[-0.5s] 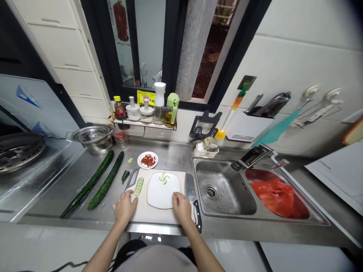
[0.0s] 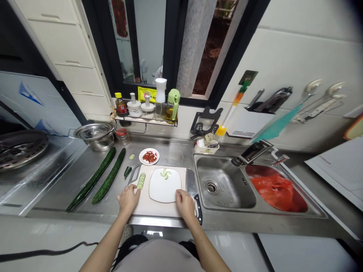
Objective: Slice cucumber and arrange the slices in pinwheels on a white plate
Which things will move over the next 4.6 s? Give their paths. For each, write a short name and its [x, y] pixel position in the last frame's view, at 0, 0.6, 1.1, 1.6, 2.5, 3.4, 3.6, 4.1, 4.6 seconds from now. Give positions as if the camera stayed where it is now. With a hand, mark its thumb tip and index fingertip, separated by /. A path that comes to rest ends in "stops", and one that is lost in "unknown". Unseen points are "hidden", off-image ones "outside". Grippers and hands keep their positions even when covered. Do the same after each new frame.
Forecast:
thin cucumber slice: [139, 187] [147, 185] [159, 186] [162, 186] [167, 184] [172, 186] stops
left hand: [139, 188]/[136, 188] [147, 183]/[144, 183] [158, 184]/[157, 183] [162, 180]/[161, 181] [169, 185]/[167, 179] [170, 189]/[172, 183] [169, 189]/[171, 183] [169, 189]/[171, 184] [170, 188]/[172, 187]
right hand: [179, 193]/[176, 192] [176, 189]/[173, 191] [162, 184]/[160, 183] [165, 184]/[163, 185] [171, 187]/[170, 190] [175, 190]/[174, 193] [175, 190]/[174, 193] [174, 191]/[174, 191] [174, 194]/[172, 191]

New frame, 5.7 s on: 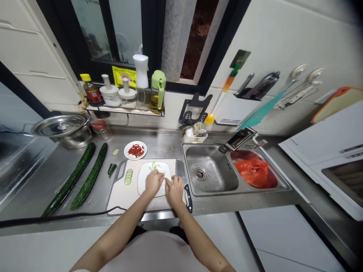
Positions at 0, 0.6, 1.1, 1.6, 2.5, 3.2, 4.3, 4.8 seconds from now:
thin cucumber slice: [128, 181] [128, 181] [128, 181] [128, 181] [128, 181] [127, 180] [151, 173] [150, 174]
left hand: [163, 176]/[164, 175] [164, 175]/[164, 174] [164, 175]/[164, 174] [164, 174]/[164, 174] [126, 180]/[124, 177] [126, 181]/[122, 182] [148, 173]/[145, 172] [149, 174]/[147, 171]
right hand: [167, 183]/[165, 179] [168, 182]/[165, 178] [168, 182]/[165, 178] [168, 182]/[165, 178] [178, 184]/[176, 181] [174, 184]/[170, 182] [156, 171]/[154, 166] [153, 171]/[151, 172]

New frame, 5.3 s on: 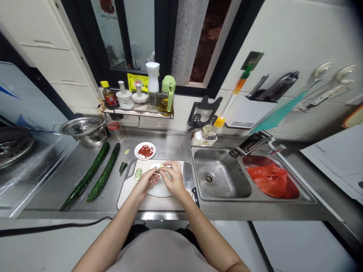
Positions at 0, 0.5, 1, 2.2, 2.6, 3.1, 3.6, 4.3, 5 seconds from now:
thin cucumber slice: [157, 172] [158, 171] [158, 170] [164, 169] [171, 173] [173, 176] [173, 178] stops
left hand: [157, 166]/[160, 172] [158, 172]/[155, 167] [160, 172]/[156, 164] [166, 173]/[162, 168] [170, 175]/[168, 174] [169, 178]/[170, 178] stops
right hand: [162, 171]/[158, 170] [163, 172]/[160, 172] [161, 171]/[162, 175] [167, 170]/[169, 172] [173, 172]/[173, 173] [175, 174]/[175, 176] [174, 174]/[173, 175] [178, 174]/[179, 175] [178, 176]/[179, 177]

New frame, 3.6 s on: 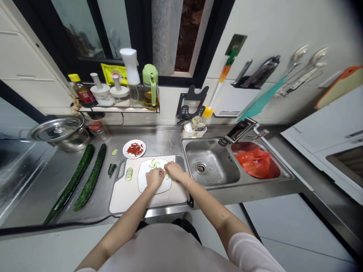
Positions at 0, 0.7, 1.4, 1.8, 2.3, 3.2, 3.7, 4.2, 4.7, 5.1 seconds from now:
thin cucumber slice: [128, 178] [128, 178] [128, 178] [128, 178] [128, 178] [128, 178] [127, 177] [130, 177] [147, 177] [149, 177]
left hand: [162, 173]/[164, 174] [163, 171]/[163, 173] [164, 172]/[163, 173] [164, 171]/[163, 173] [162, 172]/[160, 173] [128, 177]/[127, 177] [128, 177]/[125, 177] [132, 174]/[129, 176] [147, 176]/[144, 174] [150, 177]/[147, 175]
right hand: [166, 170]/[166, 170] [170, 169]/[171, 169] [171, 171]/[172, 171] [171, 169]/[172, 171] [172, 169]/[171, 169] [174, 175]/[171, 175] [175, 176]/[172, 175] [173, 176]/[171, 176] [151, 175]/[148, 173] [151, 175]/[149, 175]

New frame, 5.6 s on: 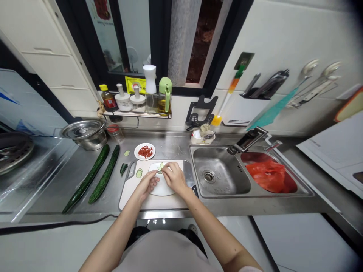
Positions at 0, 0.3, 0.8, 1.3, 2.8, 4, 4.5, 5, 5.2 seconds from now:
thin cucumber slice: [159, 172] [159, 171] [160, 170] [161, 171] [161, 186] stops
left hand: [157, 170]/[158, 172] [158, 170]/[158, 167] [161, 172]/[157, 163] [162, 172]/[157, 162] [159, 186]/[162, 182] [159, 186]/[161, 185] [159, 186]/[161, 185] [147, 181]/[150, 180] [140, 179]/[140, 177]
right hand: [164, 172]/[160, 171] [165, 173]/[159, 172] [164, 174]/[161, 175] [164, 173]/[164, 176] [164, 186]/[163, 189] [163, 190]/[162, 192] [164, 190]/[162, 192] [166, 191]/[163, 190] [170, 191]/[167, 190]

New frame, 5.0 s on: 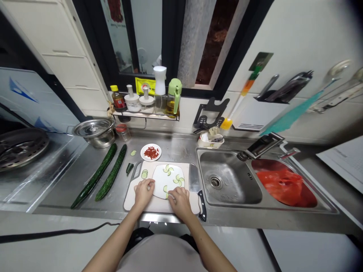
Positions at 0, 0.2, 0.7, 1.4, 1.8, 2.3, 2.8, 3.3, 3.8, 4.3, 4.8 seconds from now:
thin cucumber slice: [144, 175] [144, 175] [144, 175] [143, 175] [144, 174] [158, 180] [162, 184] [163, 179] [164, 175] stops
left hand: [152, 184]/[154, 182] [144, 181]/[145, 179] [144, 175]/[141, 176] [140, 176]/[141, 175] [142, 174]/[142, 172] [157, 180]/[157, 176] [163, 181]/[161, 179] [161, 179]/[162, 174] [164, 178]/[162, 169] [164, 176]/[164, 169] [165, 180]/[161, 173]
right hand: [170, 195]/[168, 194] [174, 195]/[171, 194] [177, 194]/[174, 193] [178, 195]/[175, 195] [177, 192]/[175, 191] [168, 181]/[166, 179] [165, 181]/[164, 183] [166, 181]/[163, 182] [167, 179]/[166, 182] stops

